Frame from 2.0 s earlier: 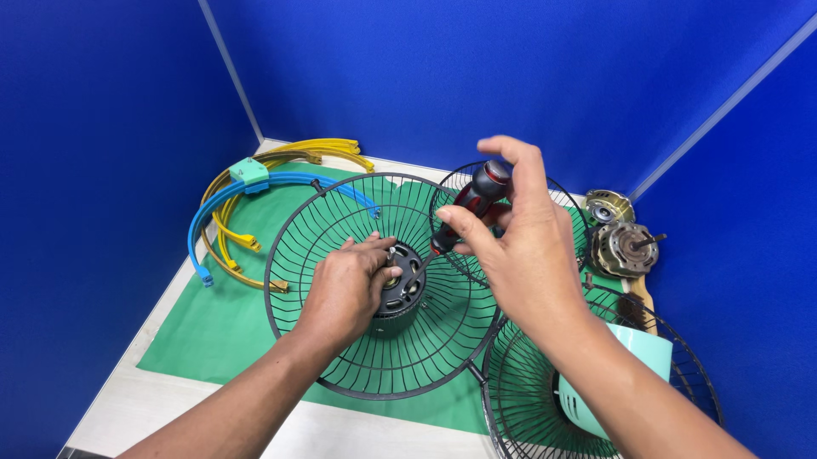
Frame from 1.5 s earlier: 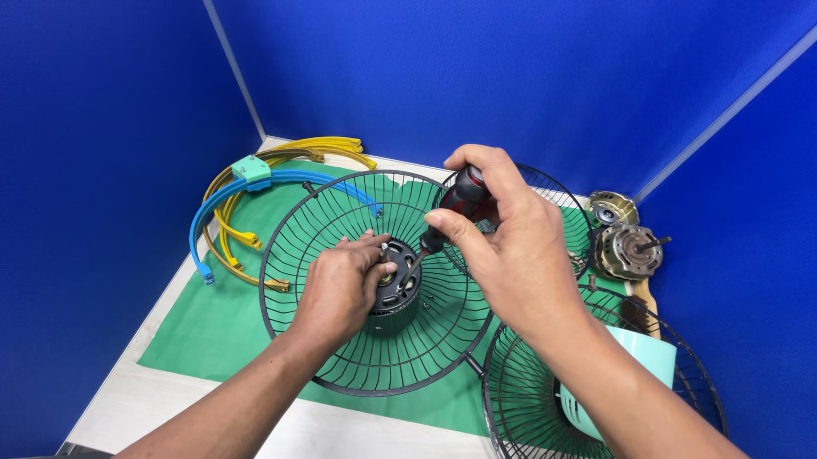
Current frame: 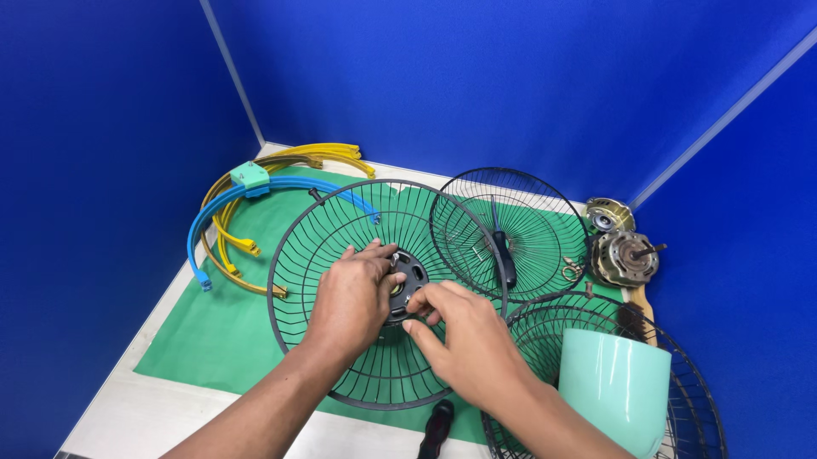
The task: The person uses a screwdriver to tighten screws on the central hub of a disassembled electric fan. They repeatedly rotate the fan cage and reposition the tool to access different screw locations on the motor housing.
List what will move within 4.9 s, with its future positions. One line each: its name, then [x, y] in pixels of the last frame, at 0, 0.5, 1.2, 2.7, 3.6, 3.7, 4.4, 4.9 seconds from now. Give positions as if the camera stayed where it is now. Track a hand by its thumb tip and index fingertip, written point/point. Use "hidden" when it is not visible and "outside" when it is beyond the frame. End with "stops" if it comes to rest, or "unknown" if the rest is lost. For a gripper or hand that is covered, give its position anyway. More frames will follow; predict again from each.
black and red screwdriver: [434, 436] [450, 417] [422, 440] [486, 336] [485, 242] [485, 242] [483, 244] [444, 278]
right hand: [403, 329]/[412, 311] outside [438, 448]/[451, 452] [498, 365]/[473, 301] [499, 228]/[507, 197] [499, 229]/[508, 199] [497, 231]/[506, 197] [400, 235]/[406, 235]

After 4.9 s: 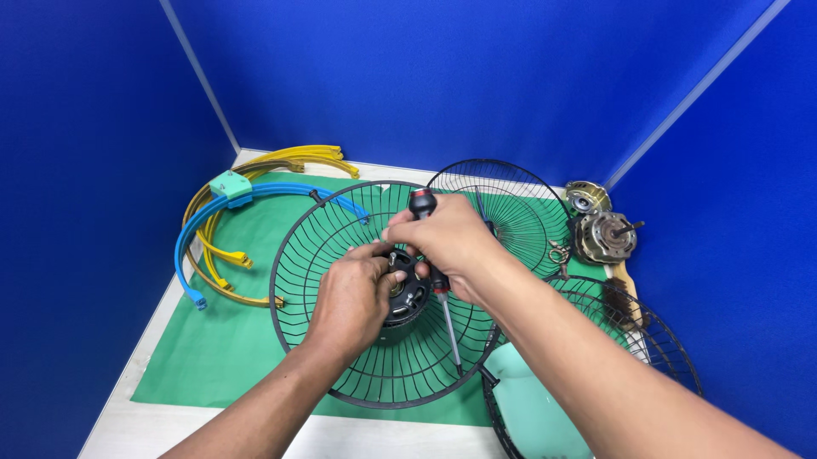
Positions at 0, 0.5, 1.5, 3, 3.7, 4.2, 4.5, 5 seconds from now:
black and red screwdriver: [437, 270] [401, 260] [388, 251] [495, 206] [496, 278] [402, 276] stops
left hand: [395, 279]/[394, 272] [382, 278]/[393, 267] [399, 287]/[386, 275] [393, 281]/[392, 270] [390, 278]/[383, 269] [379, 279]/[384, 269] [379, 277]/[384, 268] [383, 286]/[380, 267]
right hand: [390, 231]/[395, 230] [384, 274]/[395, 263] [391, 268]/[392, 266] [527, 164]/[519, 156] [456, 215]/[456, 222] [400, 305]/[413, 288] [402, 299]/[414, 290] [402, 298]/[419, 290]

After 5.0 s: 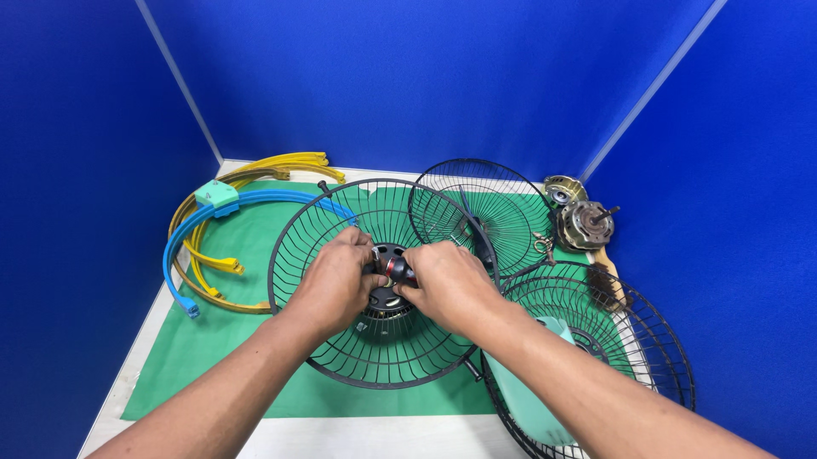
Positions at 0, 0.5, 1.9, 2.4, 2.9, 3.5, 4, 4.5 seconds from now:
black and red screwdriver: [401, 270] [408, 258] [477, 264] [470, 222] [463, 220] [456, 223] [461, 229] [464, 231]
right hand: [400, 291]/[416, 283] [402, 286]/[421, 274] [443, 244]/[443, 239] [485, 184]/[498, 142] [477, 193]/[498, 157] [466, 200]/[482, 160] [472, 210]/[488, 172] [475, 209]/[493, 173]

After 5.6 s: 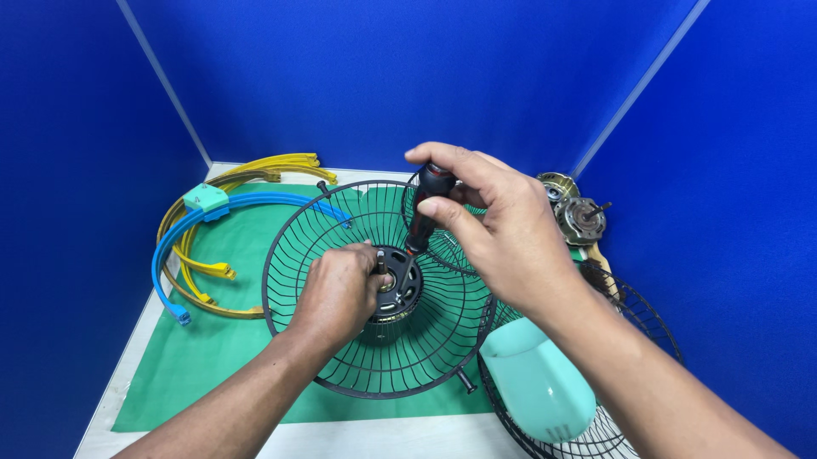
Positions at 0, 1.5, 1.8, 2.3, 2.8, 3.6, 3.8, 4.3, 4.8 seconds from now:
black and red screwdriver: [423, 224] [443, 226] [443, 225] [439, 224] [441, 219] [435, 220] [439, 221] [438, 216] [429, 213]
left hand: [384, 281]/[375, 275] [393, 269]/[384, 271] [389, 264]/[385, 265] [388, 260]/[382, 267] stops
right hand: [426, 207]/[416, 156] [451, 207]/[451, 161] [455, 206]/[456, 161] [448, 211]/[444, 154] [433, 205]/[453, 160] [437, 203]/[433, 154] [429, 203]/[446, 169] [440, 195]/[436, 155] [432, 197]/[423, 146]

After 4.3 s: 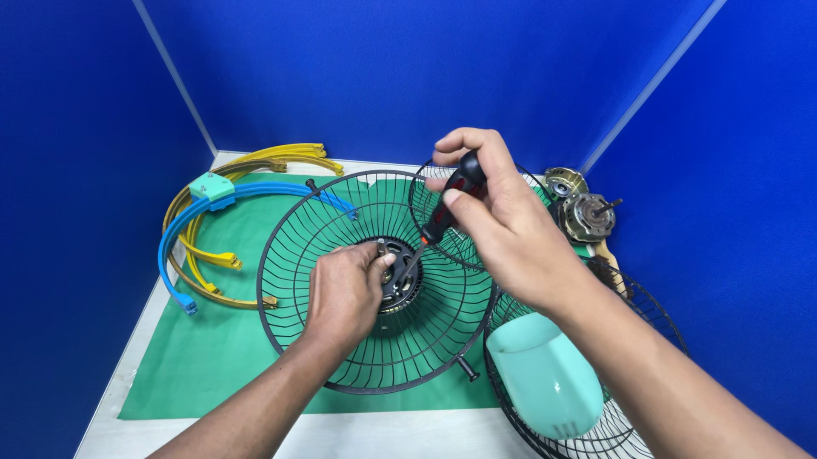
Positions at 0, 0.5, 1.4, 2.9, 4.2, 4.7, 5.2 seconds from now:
black and red screwdriver: [443, 215] [433, 212] [438, 216] [502, 217] [394, 236] [384, 234] [386, 233]
left hand: [389, 256]/[385, 262] [385, 256]/[385, 260] [387, 257]/[385, 261] [386, 258]/[380, 267] [395, 280]/[390, 246] [396, 270]/[385, 238] [391, 279]/[377, 249]
right hand: [445, 194]/[442, 152] [438, 196]/[429, 143] [422, 208]/[435, 152] [539, 133]/[519, 146] [382, 262]/[402, 250] [377, 266]/[388, 248] [377, 259]/[398, 242]

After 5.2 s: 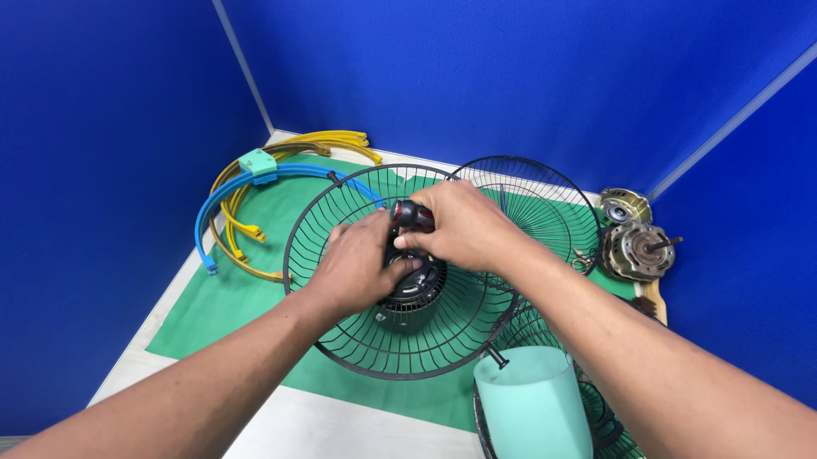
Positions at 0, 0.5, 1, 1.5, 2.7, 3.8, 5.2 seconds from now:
black and red screwdriver: [414, 218] [415, 214] [478, 200] [491, 198] [494, 213] [497, 207] [468, 200]
right hand: [401, 243]/[425, 229] [400, 242]/[425, 230] [447, 166]/[454, 167] [499, 179]/[517, 118] [497, 203]/[522, 140] [498, 200]/[523, 135] [482, 196]/[477, 127]

